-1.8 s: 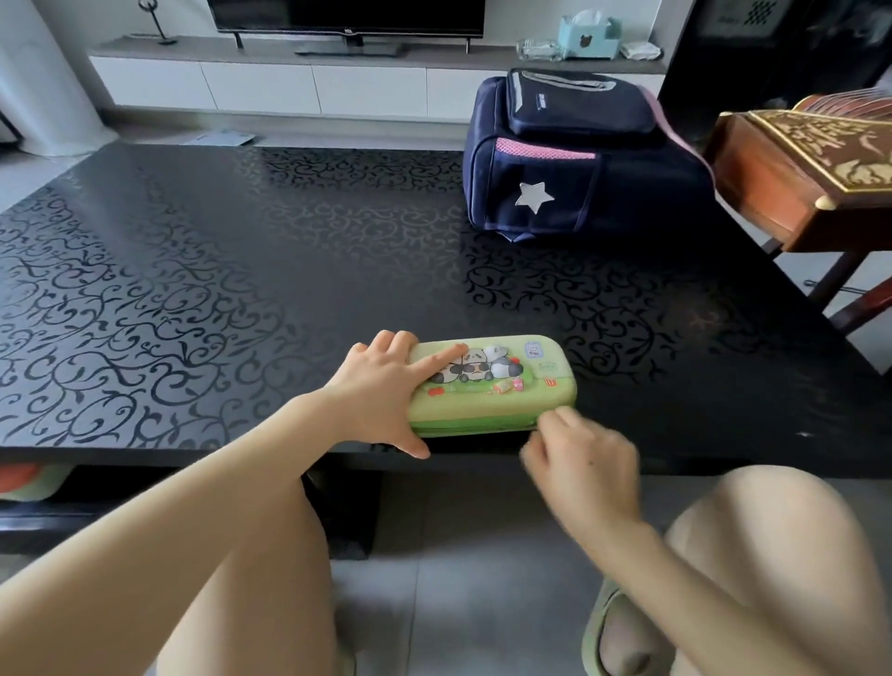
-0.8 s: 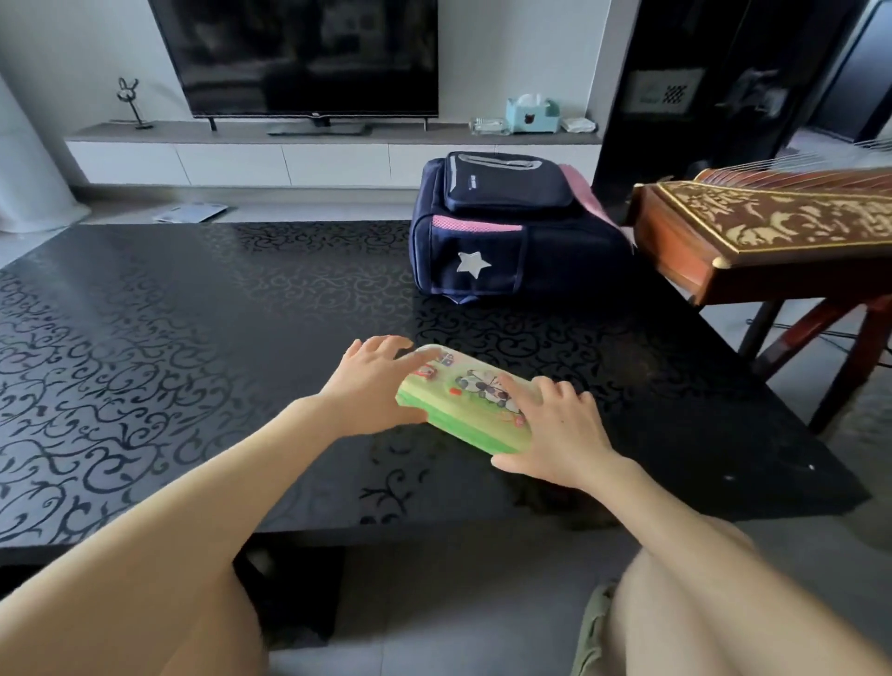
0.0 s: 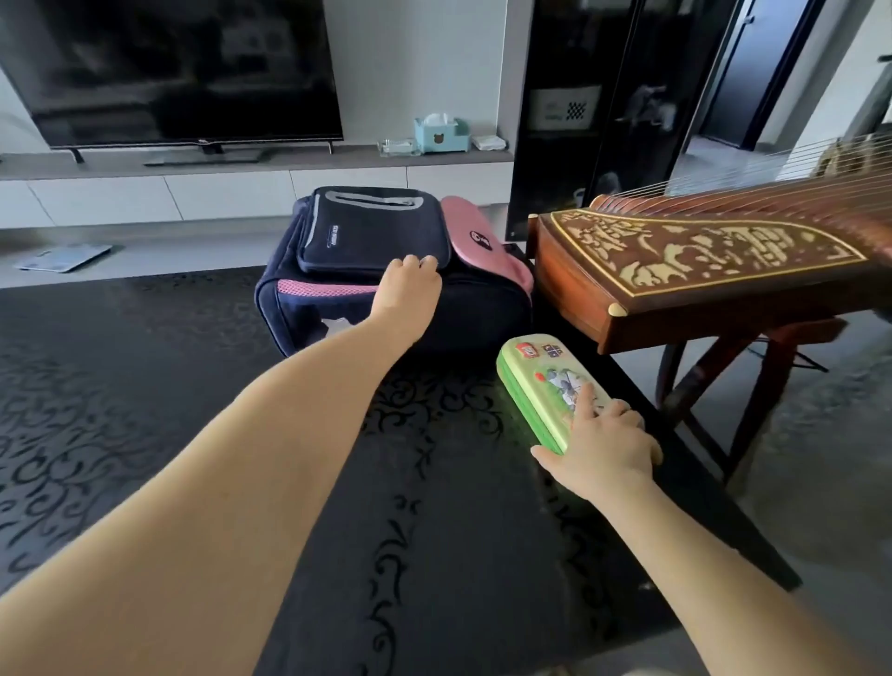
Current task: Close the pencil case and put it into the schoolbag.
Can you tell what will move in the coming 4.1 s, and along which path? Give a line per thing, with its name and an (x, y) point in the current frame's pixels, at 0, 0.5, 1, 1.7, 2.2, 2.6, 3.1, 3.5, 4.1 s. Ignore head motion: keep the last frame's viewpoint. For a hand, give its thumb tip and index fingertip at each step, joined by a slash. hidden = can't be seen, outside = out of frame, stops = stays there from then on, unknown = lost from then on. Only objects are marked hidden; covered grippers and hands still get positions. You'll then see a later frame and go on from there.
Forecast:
green panda pencil case: (562, 397) (557, 407) (465, 473) stops
navy and pink schoolbag: (397, 276) (251, 350) (203, 387) (210, 427) (197, 437) (189, 450) (222, 440) (225, 452) (204, 453)
left hand: (412, 308)/(423, 275) (84, 394)/(105, 379) (112, 478)/(109, 412) (42, 536)/(58, 456) (83, 499)/(36, 475) (28, 506)/(12, 469) (62, 430)/(75, 452) (52, 444)/(41, 468) (135, 450)/(151, 382)
right hand: (535, 444)/(592, 379) (532, 449)/(591, 382) (381, 436)/(407, 384) (346, 343)/(355, 308) (311, 436)/(287, 420) (52, 434)/(106, 443) (210, 432)/(258, 390) (226, 446)/(266, 402) (272, 437)/(292, 381)

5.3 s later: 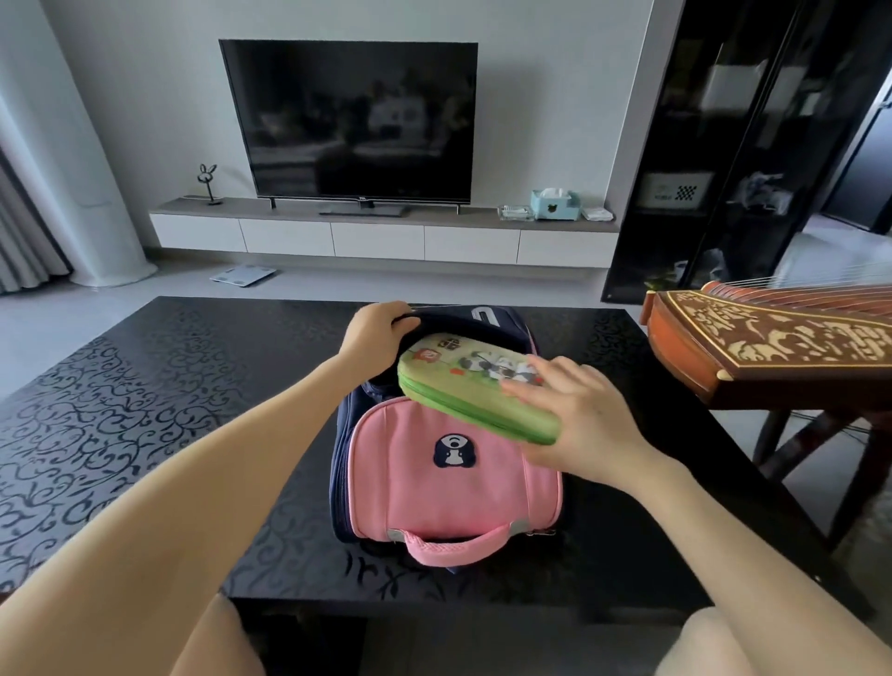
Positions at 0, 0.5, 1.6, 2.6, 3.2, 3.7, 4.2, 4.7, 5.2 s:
green panda pencil case: (485, 386) (460, 386) (429, 381) hidden (402, 372) (402, 372) hidden hidden hidden
left hand: (414, 316)/(409, 327) (462, 355)/(462, 342) (403, 399)/(398, 354) (342, 366)/(359, 348) (350, 361)/(353, 360) (340, 373)/(330, 388) (367, 412)/(362, 433) (361, 403)/(365, 430) (343, 442)/(392, 403)
right hand: (520, 446)/(503, 388) (494, 416)/(511, 380) (436, 384)/(433, 363) (401, 397)/(415, 362) (418, 355)/(429, 357) (410, 363)/(430, 373) (422, 399)/(426, 384) (378, 411)/(383, 428) (417, 436)/(424, 449)

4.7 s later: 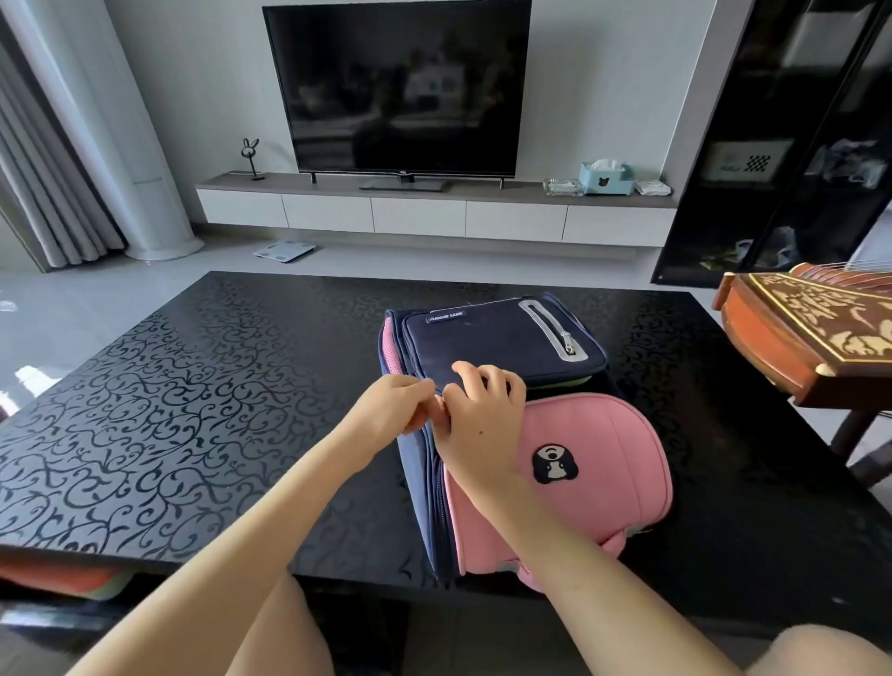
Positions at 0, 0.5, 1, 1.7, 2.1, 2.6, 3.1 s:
navy and pink schoolbag: (516, 422) (529, 424) (506, 421) (497, 441) (502, 439) (599, 386) (607, 361)
left hand: (430, 389)/(436, 418) (404, 426)/(455, 388) (425, 389)/(451, 359) (513, 417)/(504, 388) (438, 402)/(411, 440) (629, 430)/(636, 436) (513, 399)/(512, 335)
right hand: (446, 398)/(452, 415) (488, 426)/(495, 440) (582, 404)/(590, 418) (613, 404)/(616, 420) (638, 459)/(616, 479) (686, 442)/(736, 443) (716, 402)/(734, 399)

